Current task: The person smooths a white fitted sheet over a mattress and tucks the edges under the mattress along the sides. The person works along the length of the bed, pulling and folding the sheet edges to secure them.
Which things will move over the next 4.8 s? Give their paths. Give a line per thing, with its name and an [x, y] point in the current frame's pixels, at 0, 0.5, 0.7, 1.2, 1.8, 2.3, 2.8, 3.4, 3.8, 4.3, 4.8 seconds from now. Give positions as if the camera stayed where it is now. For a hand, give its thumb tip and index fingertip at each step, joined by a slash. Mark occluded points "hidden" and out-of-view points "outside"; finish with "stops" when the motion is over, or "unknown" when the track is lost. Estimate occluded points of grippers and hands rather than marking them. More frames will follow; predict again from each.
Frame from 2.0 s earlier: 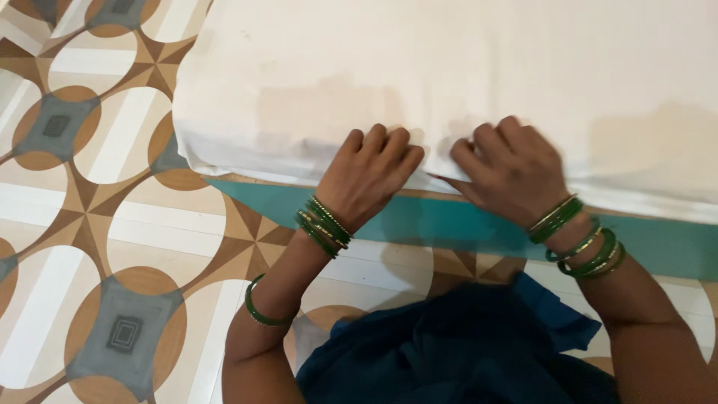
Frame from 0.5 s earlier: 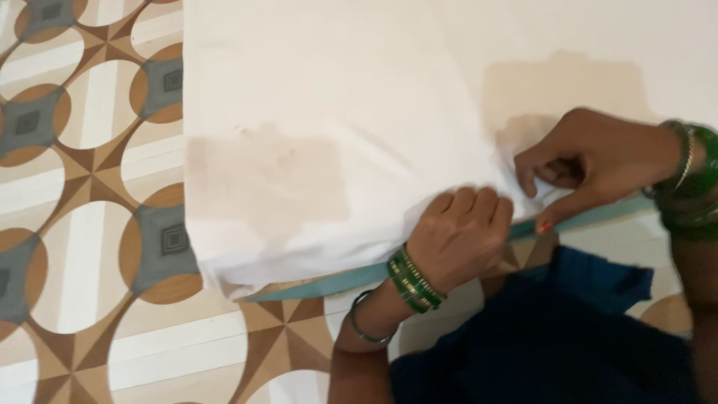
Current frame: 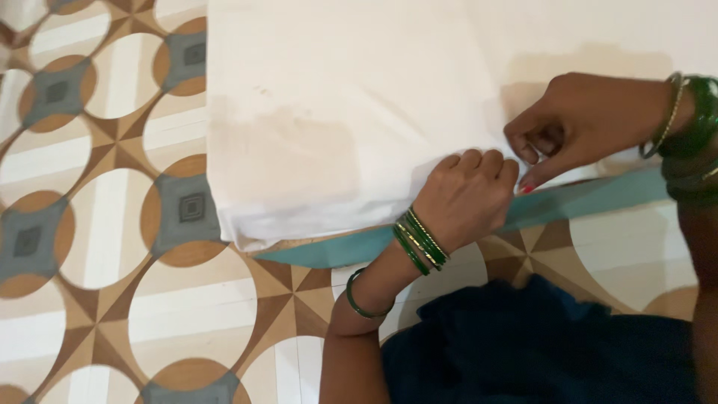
white sheet covering a mattress: [426, 101] [513, 53] [533, 44] [446, 79] [471, 70] [489, 61] [495, 60] [470, 85] [494, 73] [482, 75] [529, 64]
left hand: [502, 181]/[495, 183] [474, 187]/[457, 179] [488, 188]/[480, 174] [485, 214]/[468, 177] [425, 203]/[431, 186] [410, 179]/[385, 178] [395, 174]/[374, 161] [381, 182]/[379, 177] [363, 168]/[335, 169] [374, 198]/[362, 203] [378, 199]/[341, 207]
right hand: [534, 189]/[547, 163] [496, 175]/[505, 147] [501, 169]/[505, 145] [500, 203]/[530, 162] [482, 201]/[497, 166] [477, 182]/[467, 168] [450, 179]/[476, 161] [435, 175]/[445, 167] [399, 188]/[428, 162] [401, 187]/[414, 174] [406, 185]/[416, 182]

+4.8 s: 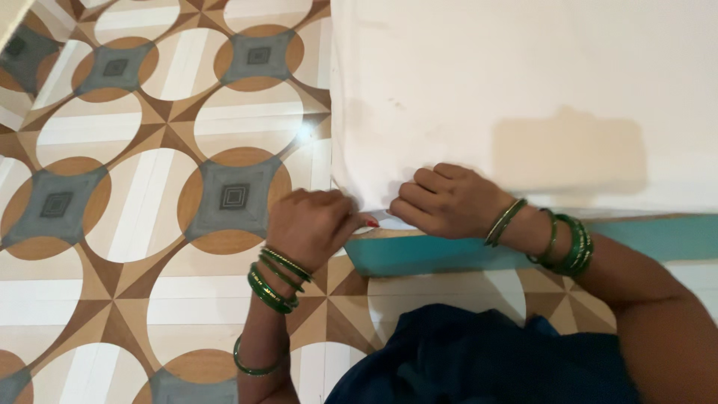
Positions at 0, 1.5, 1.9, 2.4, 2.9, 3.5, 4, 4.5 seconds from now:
white sheet covering a mattress: [525, 107] [560, 98] [540, 98] [541, 99] [538, 92] [532, 97] [510, 109] [495, 140]
left hand: [374, 217]/[338, 221] [440, 200]/[413, 184] [412, 194]/[419, 188] [431, 191]/[433, 178] [431, 195]/[435, 192] [379, 197]/[381, 192] [386, 209]/[387, 199] [406, 230]/[393, 220]
right hand: [402, 207]/[412, 205] [451, 190]/[473, 179] [461, 192]/[471, 191] [450, 199]/[469, 196] [486, 196]/[497, 194] [457, 200]/[475, 192] [455, 208]/[464, 207] [460, 221]/[467, 205]

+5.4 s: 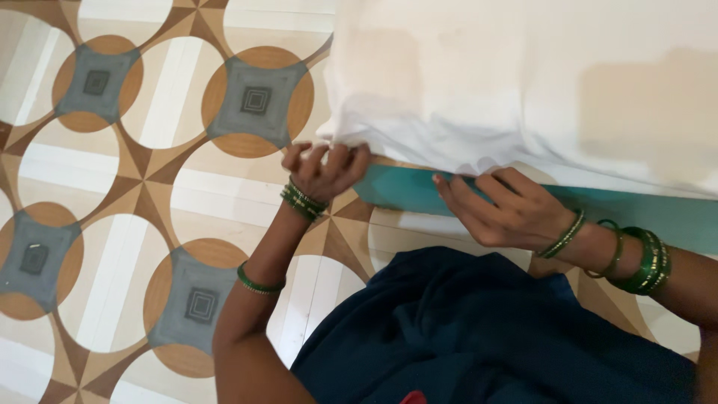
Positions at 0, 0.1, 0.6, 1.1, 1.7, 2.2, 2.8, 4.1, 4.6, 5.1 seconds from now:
white sheet covering a mattress: [525, 88] [532, 89] [526, 78] [544, 71] [499, 83] [497, 78] [514, 66] [502, 62] [533, 41] [547, 53]
left hand: [356, 145]/[363, 146] [362, 140]/[362, 140] [386, 149]/[371, 142] [398, 167]/[379, 155] [375, 168]/[344, 152] [370, 183]/[364, 160] [375, 153]/[367, 157] [413, 142]/[333, 91] [399, 136]/[375, 96] [399, 112]/[369, 71]
right hand: [452, 190]/[441, 171] [443, 179]/[439, 154] [429, 169]/[422, 155] [416, 160]/[418, 151] [417, 170]/[412, 161] [425, 169]/[408, 161] [426, 166]/[416, 161] [437, 161]/[458, 120] [436, 163]/[447, 127] [459, 155]/[433, 130]

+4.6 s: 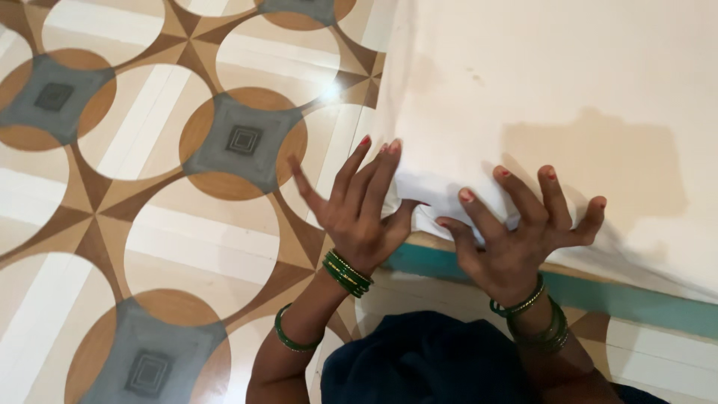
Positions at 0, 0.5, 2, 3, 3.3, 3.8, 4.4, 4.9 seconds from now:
white sheet covering a mattress: [555, 129] [571, 144] [528, 140] [531, 139] [539, 146] [552, 154] [605, 160] [684, 153]
left hand: [410, 189]/[398, 149] [418, 169]/[402, 127] [392, 212]/[390, 201] [422, 233]/[388, 223] [467, 225]/[484, 229] [450, 201]/[477, 198] [451, 186]/[496, 170] [638, 273]/[657, 188]
right hand: [442, 220]/[460, 190] [464, 216]/[449, 191] [474, 217]/[459, 172] [448, 219]/[460, 182] [451, 215]/[467, 182] [490, 244]/[476, 226] [532, 231]/[506, 220] [529, 232]/[522, 211]

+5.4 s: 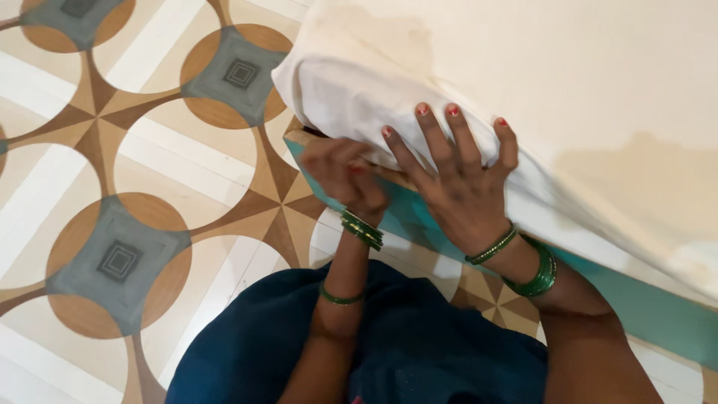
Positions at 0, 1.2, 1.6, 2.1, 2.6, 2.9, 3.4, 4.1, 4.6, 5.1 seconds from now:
white sheet covering a mattress: [527, 112] [501, 97] [532, 91] [544, 91] [483, 102] [463, 109] [476, 90] [532, 135] [560, 125] [487, 125]
left hand: [362, 155]/[362, 141] [404, 168]/[392, 159] [414, 140]/[416, 65] [401, 148]/[434, 68] [380, 83]/[382, 73] [395, 91]/[370, 96] [406, 32]/[399, 75] [427, 61]/[418, 75] [414, 58]/[411, 54] [424, 49]/[408, 66]
right hand: [434, 157]/[390, 131] [396, 152]/[385, 119] [386, 157]/[394, 110] [405, 141]/[395, 104] [431, 159]/[381, 124] [448, 169]/[417, 138] [394, 168]/[430, 130] [406, 163]/[448, 123] [429, 143]/[437, 112] [402, 198]/[408, 187]

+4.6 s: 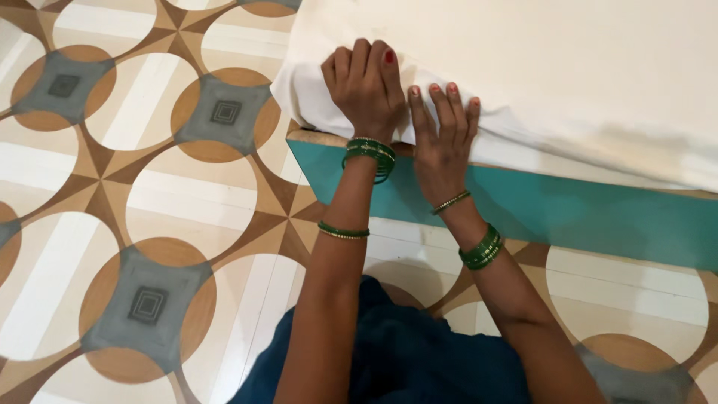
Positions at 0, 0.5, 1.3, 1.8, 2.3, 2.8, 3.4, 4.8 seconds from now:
white sheet covering a mattress: [510, 79] [456, 89] [455, 116] [449, 119] [466, 116] [455, 112] [455, 118] [483, 103]
left hand: [390, 50]/[386, 49] [398, 38]/[388, 55] [408, 47]/[396, 52] [415, 52]/[398, 52] [408, 46]/[393, 42] [411, 41]/[397, 56] [421, 55]/[399, 43] [402, 30]/[392, 59]
right hand: [413, 122]/[415, 91] [400, 174]/[404, 162] [411, 169]/[408, 166] [403, 195]/[406, 175] [412, 172]/[416, 161] [397, 199]/[410, 182] [346, 153]/[350, 146] [463, 171]/[468, 161]

